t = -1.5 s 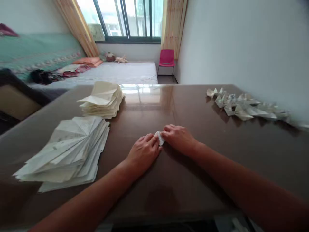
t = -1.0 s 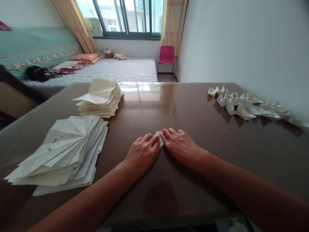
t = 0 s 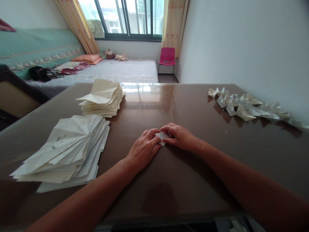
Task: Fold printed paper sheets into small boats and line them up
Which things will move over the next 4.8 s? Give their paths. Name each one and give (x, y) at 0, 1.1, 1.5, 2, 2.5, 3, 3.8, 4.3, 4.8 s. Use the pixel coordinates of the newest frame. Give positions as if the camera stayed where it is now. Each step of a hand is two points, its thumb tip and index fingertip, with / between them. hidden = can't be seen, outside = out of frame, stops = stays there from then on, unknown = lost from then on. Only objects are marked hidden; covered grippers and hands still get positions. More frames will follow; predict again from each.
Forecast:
small printed paper boat: (162, 137) (161, 135) (161, 135) (159, 133) (158, 129) (158, 130) (160, 131) stops
left hand: (160, 144)/(161, 143) (158, 136)/(159, 134) (157, 136)/(160, 134) (154, 135)/(156, 134) (149, 129)/(148, 129) (150, 130)/(148, 130) (151, 133)/(151, 132) (149, 132)/(148, 131) (159, 139)/(160, 136)
right hand: (164, 140)/(161, 133) (164, 134)/(162, 134) (163, 134)/(162, 135) (164, 133)/(163, 134) (169, 125)/(167, 125) (170, 127)/(169, 127) (168, 135)/(167, 135) (170, 132)/(173, 132) (167, 136)/(169, 137)

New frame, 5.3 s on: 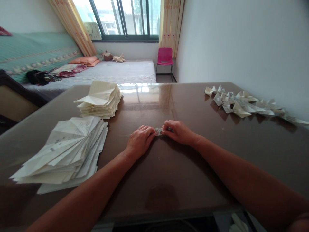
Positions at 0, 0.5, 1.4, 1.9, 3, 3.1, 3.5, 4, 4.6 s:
left hand: (156, 134)/(155, 136) (153, 132)/(153, 128) (155, 140)/(161, 134) (154, 142)/(161, 136) (153, 141)/(159, 135) (152, 141)/(159, 135) (151, 138)/(154, 134) (155, 139)/(155, 138) (156, 139)/(158, 134)
right hand: (163, 133)/(165, 133) (164, 131)/(165, 130) (165, 130)/(166, 129) (165, 129)/(166, 129) (165, 141)/(159, 135) (166, 142)/(161, 137) (170, 134)/(169, 135) (165, 137)/(162, 132) (163, 136)/(161, 135)

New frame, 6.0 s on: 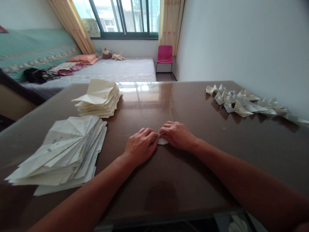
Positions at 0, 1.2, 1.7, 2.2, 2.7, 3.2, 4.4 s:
small printed paper boat: (161, 139) (159, 132) (198, 91) (254, 85) (231, 83) (236, 82) (228, 86)
creased printed paper sheet: (60, 144) (60, 144) (60, 144) (60, 144) (60, 144) (60, 144) (46, 152)
left hand: (158, 140)/(157, 138) (155, 132)/(153, 123) (152, 130)/(152, 125) (152, 131)/(152, 126) unknown
right hand: (162, 136)/(162, 137) (162, 133)/(163, 133) (203, 93)/(202, 94) (258, 89)/(259, 90) (228, 83)/(236, 82) (231, 76)/(237, 80) (180, 140)/(173, 131)

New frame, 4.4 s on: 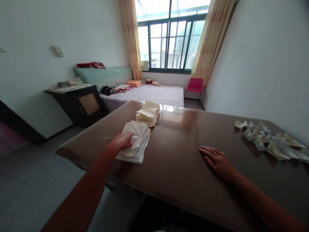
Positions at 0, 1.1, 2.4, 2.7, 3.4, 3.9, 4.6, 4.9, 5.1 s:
creased printed paper sheet: (134, 135) (196, 134) (194, 127) (199, 127) (197, 128) (195, 129) (198, 129) (201, 126) (200, 128)
left hand: (132, 143)/(133, 137) (184, 137)/(189, 134) (181, 136)/(182, 134) (179, 135)/(183, 131) (184, 137)/(184, 129) (184, 139)/(186, 139) (193, 149)/(196, 144) (192, 150)/(196, 145) (190, 149)/(193, 141)
right hand: (206, 158)/(200, 149) (204, 131)/(199, 128) (202, 145)/(198, 129) (200, 146)/(195, 141) (200, 139)/(203, 131) (199, 139)/(196, 139) (200, 139)/(197, 138) (193, 142)/(189, 135) (189, 149)/(189, 137)

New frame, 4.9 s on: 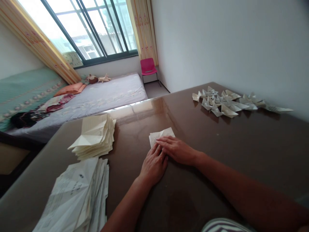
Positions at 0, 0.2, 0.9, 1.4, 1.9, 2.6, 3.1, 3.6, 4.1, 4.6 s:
creased printed paper sheet: (162, 137) (162, 137) (162, 139) (163, 145) (161, 142) stops
left hand: (167, 158)/(169, 147) (165, 157)/(165, 144) (156, 150)/(158, 143) (157, 154)/(161, 150) (154, 148)/(155, 141) (156, 148)/(157, 145) (160, 154)/(164, 147) (162, 157)/(164, 148) (160, 157)/(163, 149) (155, 158)/(158, 150)
right hand: (164, 150)/(156, 142) (163, 162)/(158, 142) (172, 143)/(169, 144) (172, 149)/(167, 150) (167, 139)/(169, 141) (167, 139)/(170, 140) (166, 138)/(169, 139) (166, 150)/(158, 145) (173, 155)/(165, 147) (177, 152)/(169, 145)

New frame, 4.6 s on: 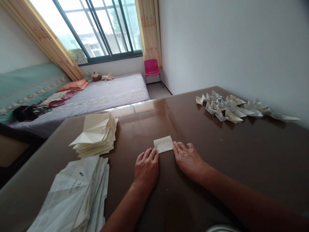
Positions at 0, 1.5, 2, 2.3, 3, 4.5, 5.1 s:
left hand: (156, 159)/(160, 152) (158, 152)/(158, 150) (160, 156)/(160, 153) (160, 158)/(164, 154) (159, 161)/(164, 159) (160, 161)/(165, 156) (161, 161)/(166, 157)
right hand: (179, 155)/(171, 147) (166, 150)/(163, 135) (169, 147)/(168, 150) (171, 147)/(168, 152) (169, 149)/(168, 149) (166, 146)/(169, 145) (173, 153)/(170, 152)

